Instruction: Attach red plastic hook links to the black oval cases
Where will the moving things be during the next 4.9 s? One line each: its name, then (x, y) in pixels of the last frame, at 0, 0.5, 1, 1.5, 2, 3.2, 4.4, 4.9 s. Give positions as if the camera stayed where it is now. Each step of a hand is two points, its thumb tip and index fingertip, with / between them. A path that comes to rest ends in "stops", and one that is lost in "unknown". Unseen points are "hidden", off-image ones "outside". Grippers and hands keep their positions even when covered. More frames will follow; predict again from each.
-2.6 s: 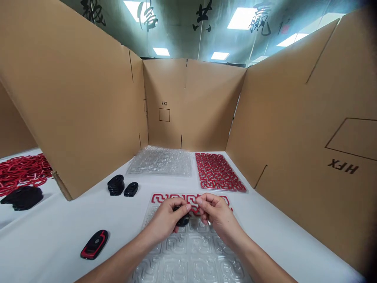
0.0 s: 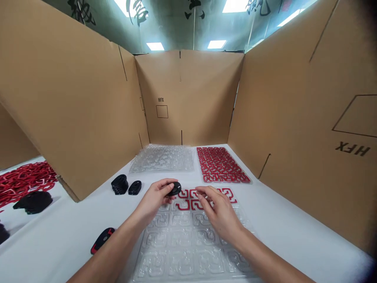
black oval case: (174, 189) (189, 200) (135, 180) (137, 182) (138, 183) (135, 182) (134, 186) (134, 186)
black oval case: (103, 240) (103, 240) (103, 240) (103, 240) (103, 240) (103, 240) (103, 240) (142, 215)
red plastic hook link: (95, 249) (95, 249) (95, 249) (95, 249) (95, 249) (95, 249) (95, 249) (140, 223)
left hand: (176, 184)/(177, 183) (195, 213)/(198, 199) (136, 183)/(133, 179) (137, 187)/(133, 184) (139, 187)/(135, 183) (134, 188)/(130, 185) (121, 215)/(111, 221) (150, 201)/(148, 207)
right hand: (200, 195)/(193, 193) (194, 196)/(192, 194) (194, 200)/(189, 204) (193, 203)/(189, 210) (191, 203)/(190, 209) (192, 204)/(188, 210) (192, 206)/(188, 213) (192, 213)/(187, 216)

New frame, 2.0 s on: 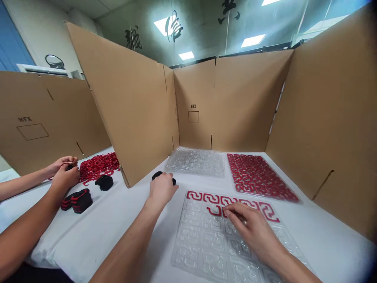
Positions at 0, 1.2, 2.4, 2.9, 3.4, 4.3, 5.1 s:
black oval case: (152, 223) (152, 223) (152, 223) (183, 209) (214, 196) (216, 200) (217, 196)
red plastic hook link: (148, 229) (148, 229) (148, 229) (183, 216) (214, 200) (217, 207) (220, 196)
left hand: (174, 185)/(171, 182) (170, 186)/(167, 182) (161, 206)/(153, 209) (188, 199)/(185, 205) (216, 195)/(216, 194) (214, 195)/(216, 202) (217, 204)/(217, 188)
right hand: (226, 210)/(224, 216) (227, 212)/(222, 217) (226, 214)/(222, 220) (227, 221)/(221, 224) (215, 197)/(211, 203) (214, 213)/(214, 198) (216, 200)/(219, 210)

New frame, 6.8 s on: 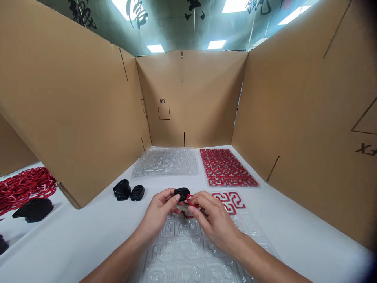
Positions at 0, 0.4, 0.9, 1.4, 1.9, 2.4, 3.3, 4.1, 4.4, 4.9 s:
black oval case: (182, 194) (183, 196) (182, 195) (180, 195) (181, 198) (181, 198) (180, 202) (179, 200) (180, 200) (183, 205)
left hand: (183, 196)/(186, 195) (184, 197)/(187, 198) (184, 197)/(184, 197) (180, 192)/(180, 196) (180, 194)/(181, 197) (184, 198)/(183, 199) (185, 201)/(183, 204) (184, 200)/(182, 202) (185, 200)/(185, 201) (190, 202)/(191, 203)
right hand: (192, 207)/(190, 211) (192, 207)/(190, 213) (194, 204)/(189, 209) (195, 199)/(189, 203) (194, 196)/(192, 200) (196, 195)/(194, 195) (188, 209)/(193, 199) (194, 198)/(195, 202) (195, 195)/(198, 200) (193, 198)/(194, 202)

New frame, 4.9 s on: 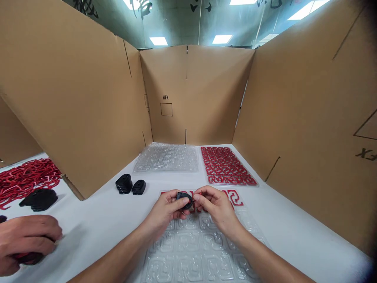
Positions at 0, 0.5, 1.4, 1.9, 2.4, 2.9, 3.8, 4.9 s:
black oval case: (184, 200) (181, 197) (181, 202) (177, 205) (173, 206) (177, 207) (178, 206) (183, 218)
red plastic hook link: (193, 199) (192, 197) (200, 187) (190, 193) (187, 198) (188, 199) (190, 198) (195, 199)
left hand: (191, 198)/(191, 199) (187, 195)/(187, 197) (185, 194)/(187, 190) (185, 191)/(183, 199) (182, 193)/(178, 201) (187, 193)/(186, 201) (186, 191)/(186, 199) (192, 203)/(197, 203)
right hand: (194, 195)/(195, 198) (193, 196)/(191, 196) (195, 192)/(197, 197) (199, 189)/(195, 196) (196, 192)/(193, 189) (194, 193)/(196, 198) (199, 188)/(195, 193) (200, 187)/(198, 189)

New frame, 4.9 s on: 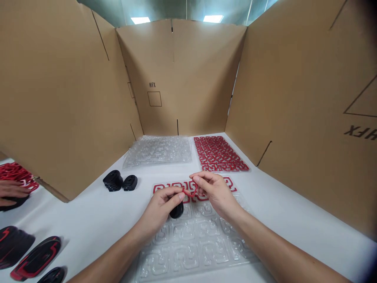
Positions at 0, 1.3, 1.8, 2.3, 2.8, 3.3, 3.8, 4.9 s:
black oval case: (177, 209) (174, 207) (168, 201) (164, 199) (170, 204) (171, 206) (175, 203) (174, 195)
red plastic hook link: (189, 189) (185, 190) (182, 190) (181, 188) (184, 187) (227, 188) (238, 196) hidden
left hand: (186, 194)/(191, 193) (184, 190)/(186, 199) (178, 185)/(177, 194) (173, 185)/(171, 195) (181, 188)/(180, 196) (184, 193)/(182, 202) (184, 192)/(181, 194) (176, 182)/(176, 185)
right hand: (193, 177)/(191, 179) (191, 181)/(190, 181) (186, 190)/(184, 186) (189, 189)/(183, 186) (192, 190)/(186, 190) (230, 187)/(225, 189) (248, 201)/(246, 205) (222, 196)/(227, 203)

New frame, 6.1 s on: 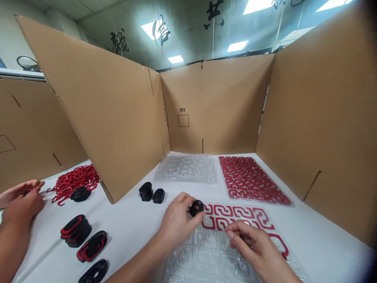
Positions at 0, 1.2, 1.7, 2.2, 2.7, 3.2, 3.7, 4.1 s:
black oval case: (196, 208) (164, 190) (170, 194) (132, 187) (139, 191) (135, 192) stops
short stack of black cases: (158, 197) hidden (169, 196) (132, 188) (139, 194) (135, 195) stops
tall stack of red-trimmed black cases: (77, 230) (77, 230) (77, 230) (77, 230) (77, 230) (80, 225) (81, 229) (90, 234)
black oval case: (94, 272) (94, 272) (94, 272) (94, 272) (94, 272) (94, 272) (94, 247) (109, 241)
left hand: (201, 213)/(200, 207) (162, 193)/(160, 192) (164, 202)/(169, 194) (129, 191)/(132, 186) (134, 203)/(136, 186) (78, 228)/(72, 213) (77, 236)/(81, 215) (81, 244)/(89, 217)
right hand: (227, 232)/(228, 241) (225, 241)/(225, 248) unknown

